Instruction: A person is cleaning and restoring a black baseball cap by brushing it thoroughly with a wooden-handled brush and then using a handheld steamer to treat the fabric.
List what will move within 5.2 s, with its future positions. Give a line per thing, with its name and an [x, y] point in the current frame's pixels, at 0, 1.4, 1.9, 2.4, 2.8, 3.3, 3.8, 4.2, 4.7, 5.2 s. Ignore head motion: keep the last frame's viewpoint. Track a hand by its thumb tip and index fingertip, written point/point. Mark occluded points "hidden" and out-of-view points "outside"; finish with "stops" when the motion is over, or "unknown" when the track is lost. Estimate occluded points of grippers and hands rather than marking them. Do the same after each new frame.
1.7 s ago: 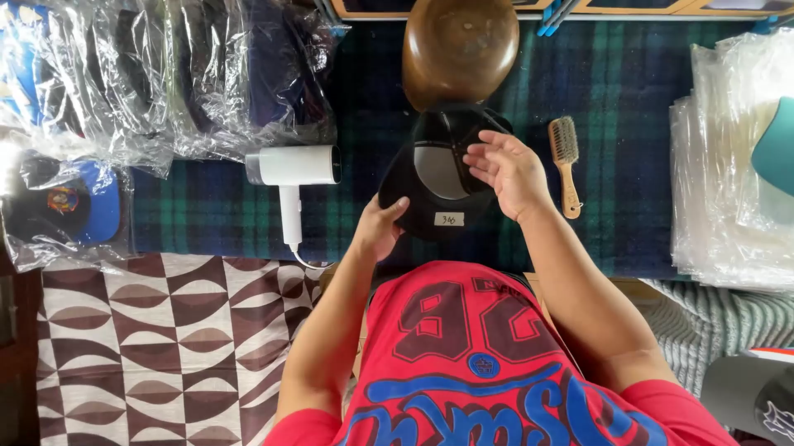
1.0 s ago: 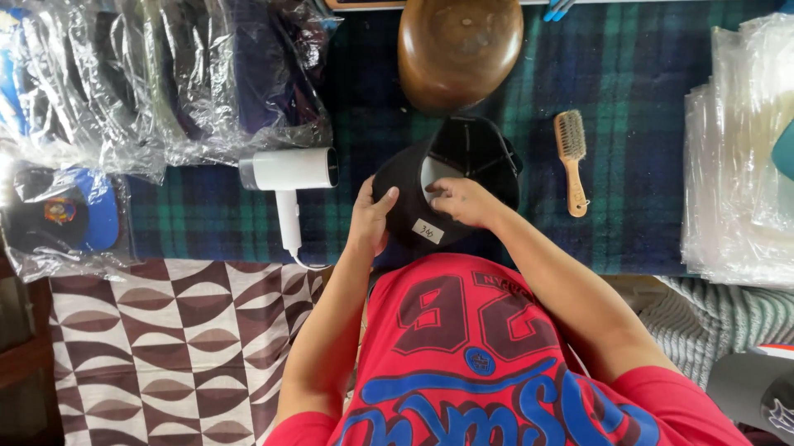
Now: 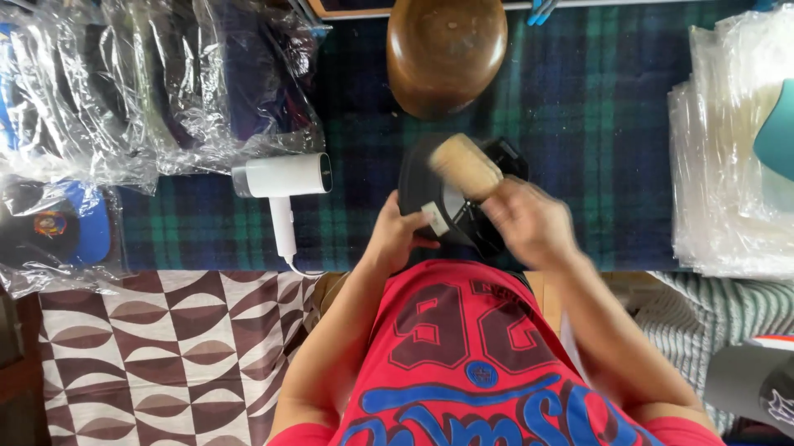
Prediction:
black baseball cap: [462, 198] [470, 201] [476, 198] [473, 204] [479, 193] [471, 204] [477, 193] [459, 181] [474, 176] [466, 190]
wooden-handled brush: [476, 177] [477, 154] [451, 194] [467, 172] [443, 217] [505, 149] [438, 209] [474, 155] [423, 212] [468, 157]
left hand: [433, 214]/[422, 196] [451, 230]/[439, 211] [447, 231]/[437, 215] [449, 235]/[439, 220] [445, 231]/[439, 219] [443, 231]/[435, 212] [445, 230]/[435, 213] [435, 213]/[428, 195] [436, 218]/[435, 204] [439, 221]/[433, 206]
right hand: [486, 200]/[492, 192] [471, 179]/[504, 180] [461, 207]/[482, 207] [472, 190]/[498, 197] [445, 236]/[477, 224] [499, 170]/[528, 179] [445, 222]/[474, 221] [474, 176]/[502, 177] [429, 227]/[456, 220] [464, 182]/[493, 188]

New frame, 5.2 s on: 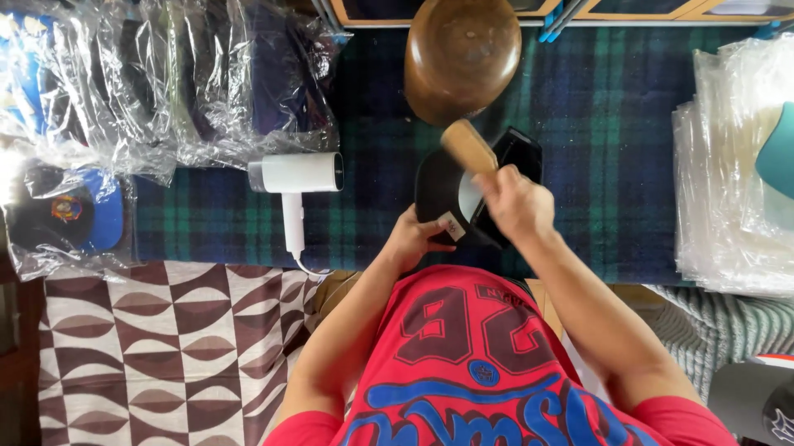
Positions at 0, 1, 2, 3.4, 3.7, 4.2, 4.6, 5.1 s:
black baseball cap: [474, 192] [481, 184] [482, 188] [433, 169] stops
wooden-handled brush: [478, 159] [452, 209] [438, 210] [489, 202] [528, 170] [472, 231] [483, 211] [513, 190]
left hand: [447, 221]/[441, 207] [448, 225]/[437, 207] [447, 229]/[439, 214] [434, 203]/[431, 195] [423, 200]/[426, 197] [419, 190]/[422, 188] [410, 185]/[423, 187] [415, 195]/[427, 199]
right hand: [474, 182]/[501, 189] [459, 222]/[488, 221] [440, 225]/[470, 222] [494, 223]/[508, 226] [523, 190]/[544, 200] [476, 246]/[500, 244] [489, 227]/[508, 237] [511, 210]/[531, 220]

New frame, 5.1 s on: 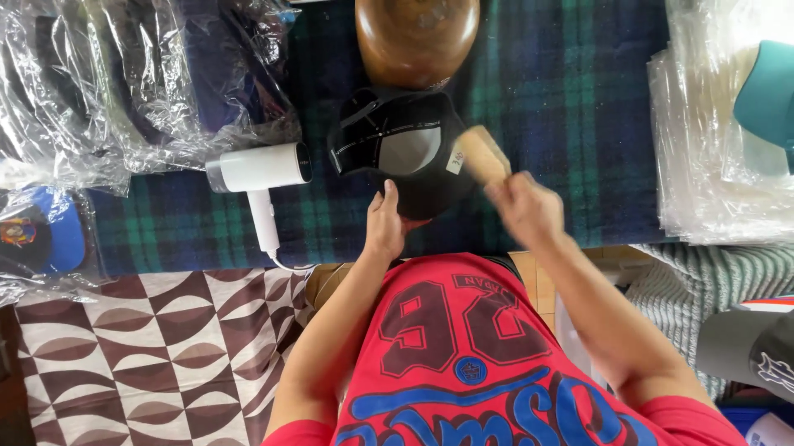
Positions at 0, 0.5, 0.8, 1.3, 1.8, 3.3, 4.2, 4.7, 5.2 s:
black baseball cap: [404, 151] [402, 148] [402, 148] [410, 152] [418, 161] [437, 157] [458, 156] [443, 150] [448, 157]
wooden-handled brush: [490, 166] [479, 185] [458, 197] [482, 143] [492, 162] [451, 161] [486, 157] [423, 175] [473, 160]
left hand: [388, 181]/[403, 184] [389, 180]/[402, 183] [389, 177]/[399, 180] [392, 183]/[401, 185] [410, 198]/[410, 193] [417, 196]/[402, 187] [414, 196]/[404, 189] [421, 197]/[407, 190] [414, 197]/[402, 191]
right hand: [489, 187]/[511, 196] [485, 199]/[508, 209] [467, 213]/[491, 213] [481, 165]/[508, 175] [495, 180]/[512, 189] [455, 179]/[461, 172] [500, 174]/[500, 163] [434, 185]/[428, 174] [490, 176]/[489, 176]

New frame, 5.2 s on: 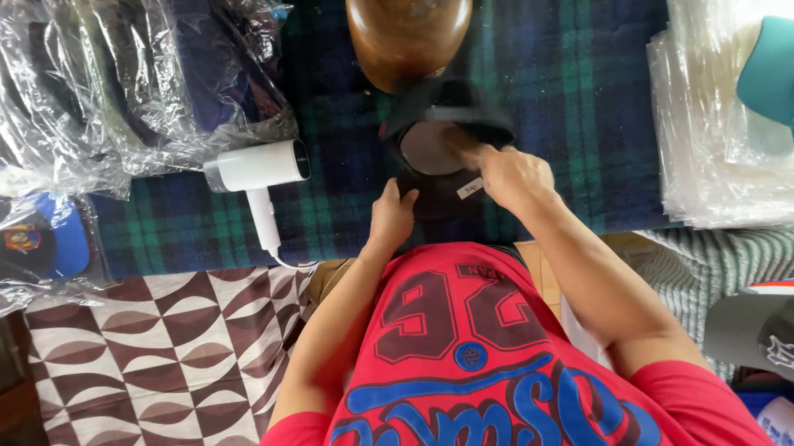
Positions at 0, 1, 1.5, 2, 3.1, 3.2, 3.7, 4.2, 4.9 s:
black baseball cap: [447, 149] [450, 143] [448, 145] [448, 143] [453, 149] [444, 151] [446, 151] [446, 138] [431, 132]
wooden-handled brush: [471, 150] [479, 137] [443, 157] [477, 125] [491, 129] [461, 135] [466, 160] [490, 137] [453, 158]
left hand: [413, 190]/[402, 184] [414, 181]/[402, 179] [409, 174]/[401, 181] [410, 174]/[400, 177] [408, 186]/[397, 195] [408, 186]/[398, 187] [410, 167]/[406, 152] [414, 185]/[408, 175] [381, 175]/[375, 172]
right hand: [490, 166]/[489, 166] [490, 155]/[498, 154] [455, 170]/[459, 159] [498, 145]/[510, 144] [491, 144]/[508, 143] [470, 155]/[478, 144] [475, 169]/[482, 163] [494, 157]/[503, 155] [465, 181]/[474, 177]

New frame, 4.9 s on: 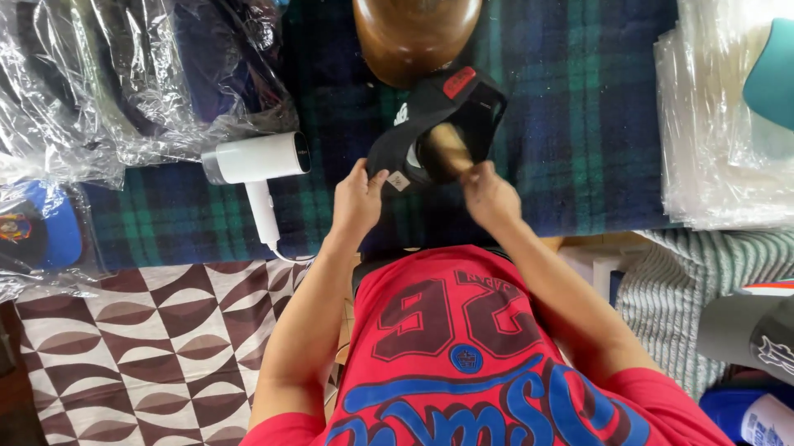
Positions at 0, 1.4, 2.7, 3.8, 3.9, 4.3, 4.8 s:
black baseball cap: [437, 129] [440, 134] [445, 133] [438, 130] [424, 135] [414, 138] [426, 133]
wooden-handled brush: [457, 155] [486, 132] [489, 137] [431, 172] [463, 146] [463, 153] [440, 186]
left hand: [385, 172]/[379, 169] [391, 172]/[381, 163] [395, 175]/[387, 168] [391, 179]/[385, 178] [377, 178]/[373, 175] [365, 180]/[358, 174] [378, 181]/[374, 182]
right hand: [468, 178]/[478, 174] [485, 160]/[503, 163] [487, 158]/[500, 164] [436, 197]/[450, 196] [478, 186]/[481, 180] [477, 183]/[478, 179] [456, 212]/[468, 204]

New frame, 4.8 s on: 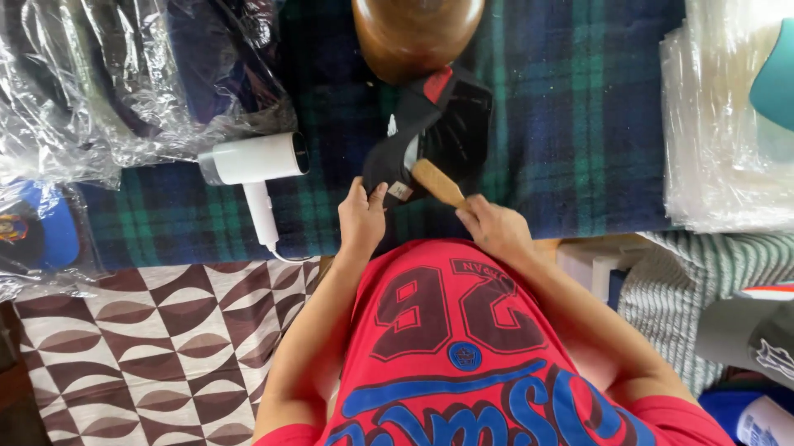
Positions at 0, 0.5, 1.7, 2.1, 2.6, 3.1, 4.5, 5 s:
black baseball cap: [431, 136] [434, 138] [451, 126] [484, 127] [460, 122] [470, 120] [478, 117] [465, 126]
wooden-handled brush: [444, 188] [488, 128] [490, 162] [460, 188] [469, 130] [430, 187] [451, 200] [481, 144]
left hand: [381, 184]/[377, 185] [385, 182]/[380, 182] [412, 151]/[395, 152] [496, 101]/[484, 62] [468, 80]/[463, 72] [464, 84]/[462, 73] [480, 80]/[474, 66] [471, 85]/[470, 84]
right hand: [460, 215]/[472, 206] [494, 154]/[510, 149] [501, 192]/[513, 186] [479, 207]/[479, 201] [477, 150]/[481, 129] [449, 205]/[438, 194] [469, 221]/[465, 210] [497, 173]/[494, 168]

